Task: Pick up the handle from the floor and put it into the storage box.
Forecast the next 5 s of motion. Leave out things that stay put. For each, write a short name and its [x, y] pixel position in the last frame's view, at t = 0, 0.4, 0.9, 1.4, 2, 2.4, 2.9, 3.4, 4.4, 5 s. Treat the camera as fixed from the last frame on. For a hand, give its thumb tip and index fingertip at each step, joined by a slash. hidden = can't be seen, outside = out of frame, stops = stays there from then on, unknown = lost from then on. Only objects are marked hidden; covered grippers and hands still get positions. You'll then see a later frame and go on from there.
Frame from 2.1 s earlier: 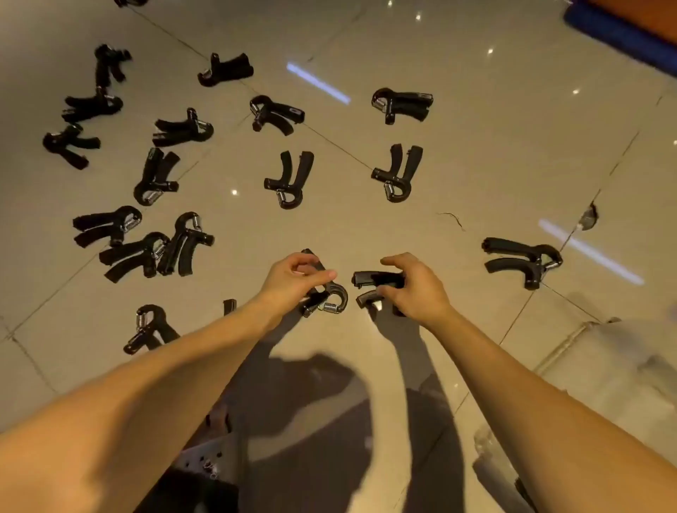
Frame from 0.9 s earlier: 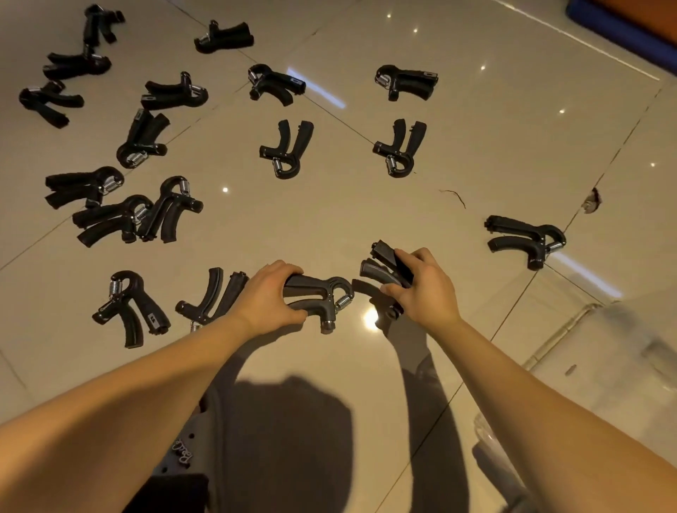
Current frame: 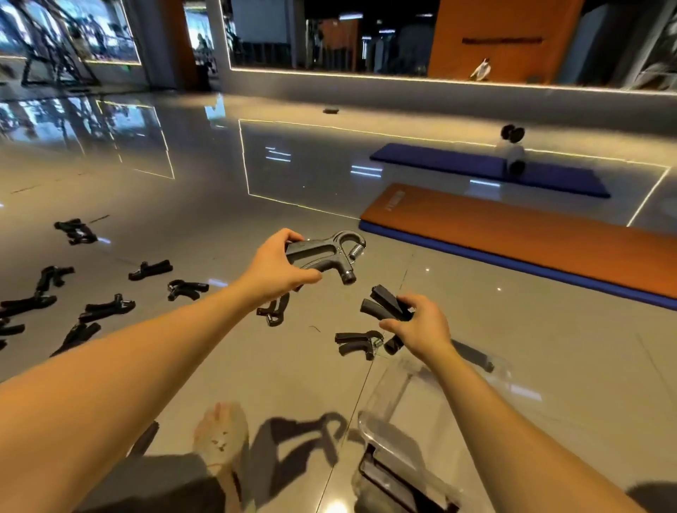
black hand grip strengthener: [391, 314] [424, 344] [432, 385] [428, 390] [419, 361] stops
black hand grip strengthener: [329, 255] [358, 316] [394, 328] [409, 336] [412, 333] [419, 346] [410, 326] [410, 323] [432, 399] [418, 407]
left hand: [320, 277]/[306, 245] [342, 331]/[341, 297] [381, 339]/[382, 313] [397, 344]/[398, 320] [399, 339]/[401, 315] [406, 338]/[409, 328] [391, 312]/[395, 316] [387, 328]/[392, 316] [404, 367]/[413, 328] [387, 365]/[396, 324]
right hand: [381, 321]/[393, 297] [412, 348]/[429, 329] [428, 391]/[429, 376] [426, 397]/[426, 377] [442, 331]/[435, 336] [440, 331]/[435, 335] [438, 324]/[437, 316] [430, 337]/[434, 327] [432, 426]/[441, 399] [423, 427]/[434, 401]

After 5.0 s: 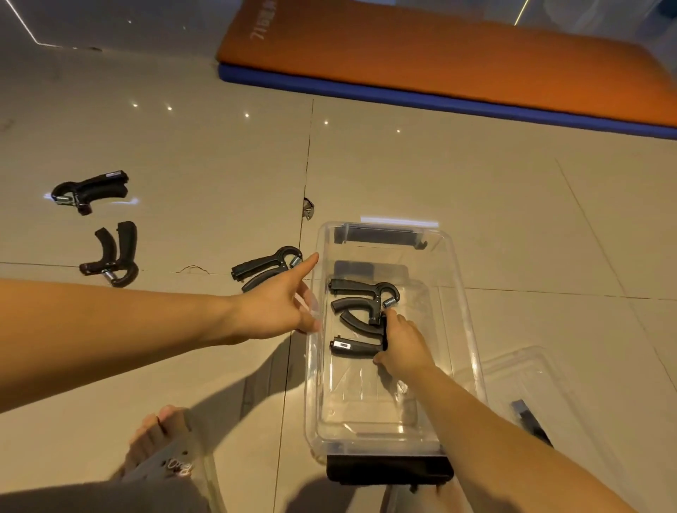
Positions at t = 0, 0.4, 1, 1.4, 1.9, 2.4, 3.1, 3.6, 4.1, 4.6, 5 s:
black hand grip strengthener: [365, 335] [362, 316] [365, 309] stops
black hand grip strengthener: [268, 267] [268, 267] [268, 267] [252, 270] [251, 276] [240, 287] [256, 227] [379, 277] [369, 343] [368, 361] [368, 363]
black hand grip strengthener: [112, 256] [112, 256] [112, 256] [112, 256] [116, 246] [140, 276] [158, 257] [287, 272] [320, 269] [327, 267] [328, 267]
left hand: [319, 327]/[317, 251] [323, 307]/[312, 236] [248, 270]/[237, 219] [119, 268]/[106, 242] [153, 261]/[109, 227] [161, 278]/[131, 271] [179, 257]/[153, 231] [305, 282]/[281, 235] [337, 282]/[321, 239] [344, 278]/[328, 233] [343, 281]/[328, 235]
right hand: [375, 357]/[382, 321] [376, 336]/[378, 301] [311, 231]/[318, 202] [241, 272]/[230, 240] [231, 281]/[247, 260] [225, 289]/[242, 270] [230, 224]/[255, 197] [356, 281]/[366, 256] [355, 352]/[353, 318] [360, 365]/[347, 336] [384, 351]/[384, 334]

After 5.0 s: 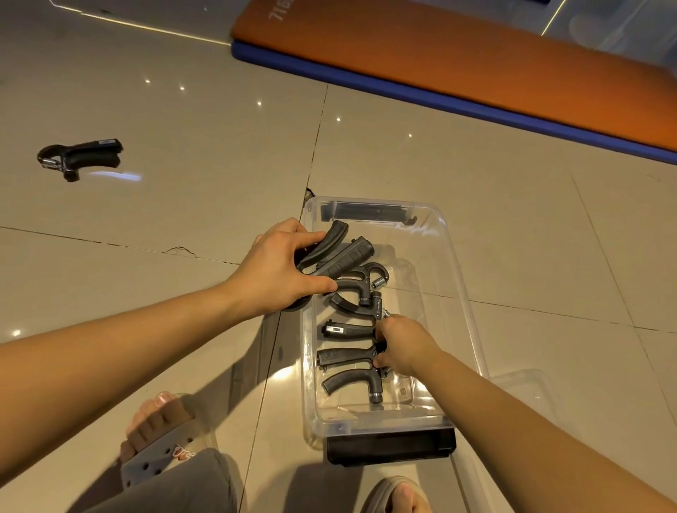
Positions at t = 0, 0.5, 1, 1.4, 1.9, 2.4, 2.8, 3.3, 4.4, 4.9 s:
black hand grip strengthener: [325, 262] [323, 263] [348, 256] [372, 273] [387, 255] [370, 239] [356, 268] [352, 273] [362, 274] [362, 274]
left hand: [339, 279]/[329, 228] [340, 279]/[332, 226] [368, 276]/[356, 217] [344, 248]/[364, 198] [353, 242]/[356, 221] [347, 247]/[339, 222] [319, 299]/[315, 212] [318, 291]/[318, 209] outside outside
right hand: [376, 358]/[378, 341] [376, 338]/[376, 331] [384, 231]/[372, 240] [395, 216]/[384, 222] [391, 221]/[385, 221] [361, 258]/[374, 226] [355, 278]/[359, 259] [349, 283]/[358, 259] outside outside

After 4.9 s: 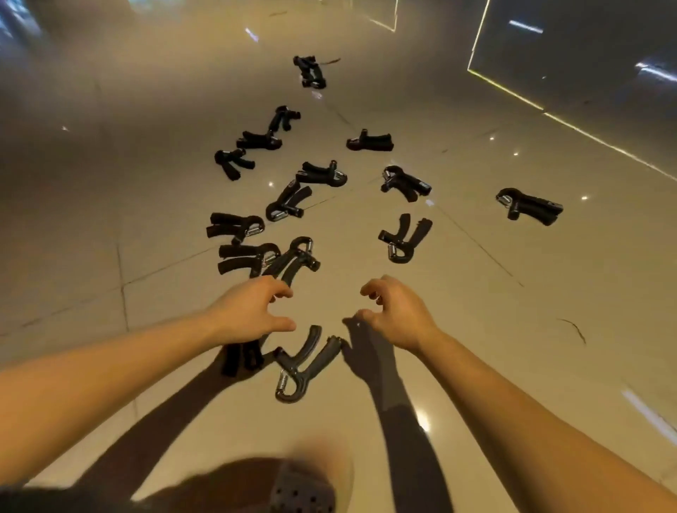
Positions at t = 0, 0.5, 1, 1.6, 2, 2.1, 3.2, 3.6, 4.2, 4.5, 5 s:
black hand grip strengthener: [243, 354] [234, 337] [250, 321] [388, 207] hidden hidden outside outside outside outside outside
black hand grip strengthener: [306, 365] [294, 371] [334, 348] [509, 291] outside outside outside outside outside outside outside
left hand: [299, 324]/[294, 290] [259, 344]/[221, 307] [265, 343]/[235, 315] [379, 255]/[377, 159] outside outside outside outside outside outside outside
right hand: [356, 309]/[360, 290] [316, 375]/[300, 351] [346, 372]/[352, 344] [502, 332]/[528, 289] outside outside outside outside outside outside outside

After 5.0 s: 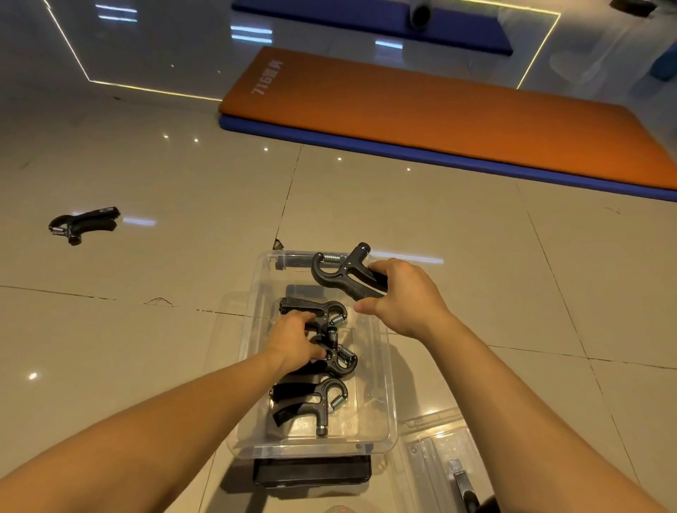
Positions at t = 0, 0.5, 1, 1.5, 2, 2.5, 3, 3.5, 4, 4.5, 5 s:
black hand grip strengthener: [348, 274] [326, 246] [285, 245] [289, 310] [310, 273] [321, 345] [324, 383] [317, 399] [316, 399] [303, 397] [303, 397]
left hand: [328, 353]/[315, 315] [309, 248]/[303, 238] [255, 236]/[254, 232] [287, 259]/[309, 247] [310, 295]/[297, 235] [308, 363]/[314, 318] [313, 404]/[318, 368] [309, 405]/[309, 380] [315, 402]/[314, 370] [250, 353]/[249, 321] outside
right hand: [352, 303]/[361, 278] [329, 275]/[348, 242] [277, 267]/[302, 247] [309, 248]/[309, 249] [346, 244]/[349, 250] [366, 303]/[378, 277] [368, 355]/[377, 298] [367, 354]/[378, 299] [369, 353]/[378, 299] [314, 318]/[327, 281] [25, 333]/[53, 277]

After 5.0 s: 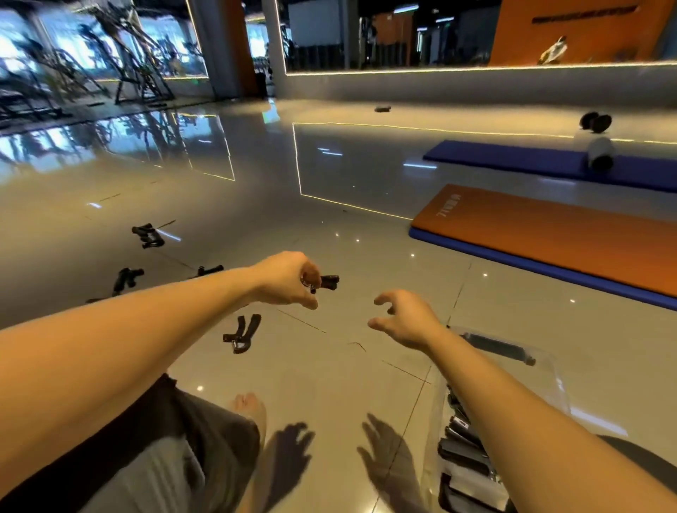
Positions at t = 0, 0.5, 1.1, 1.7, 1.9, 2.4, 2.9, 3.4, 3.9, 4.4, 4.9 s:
black hand grip strengthener: [242, 335] [242, 335] [242, 335] [252, 330] [257, 329] [294, 311] [361, 293] [486, 328] [524, 364] [498, 386] [480, 374]
black hand grip strengthener: [235, 295] [235, 295] [235, 295] [239, 299] [237, 306] [260, 283] [321, 252] [426, 276] [430, 306] [438, 328] [448, 331]
left hand: [320, 303]/[321, 287] [205, 296]/[207, 286] [216, 298]/[215, 287] [239, 306]/[245, 292] [243, 308]/[244, 297] [267, 284]/[268, 277] [332, 256]/[330, 241] [453, 286]/[438, 259] [458, 315]/[443, 290] [459, 337]/[452, 317] [467, 340]/[459, 320]
right hand: [368, 320]/[375, 299] [272, 305]/[278, 293] [255, 326]/[240, 312] [259, 332]/[261, 323] [263, 335]/[267, 326] [299, 323]/[303, 309] [373, 310]/[371, 284] [503, 361]/[503, 320] [543, 391]/[539, 352] [508, 411]/[516, 382] [469, 388]/[494, 382]

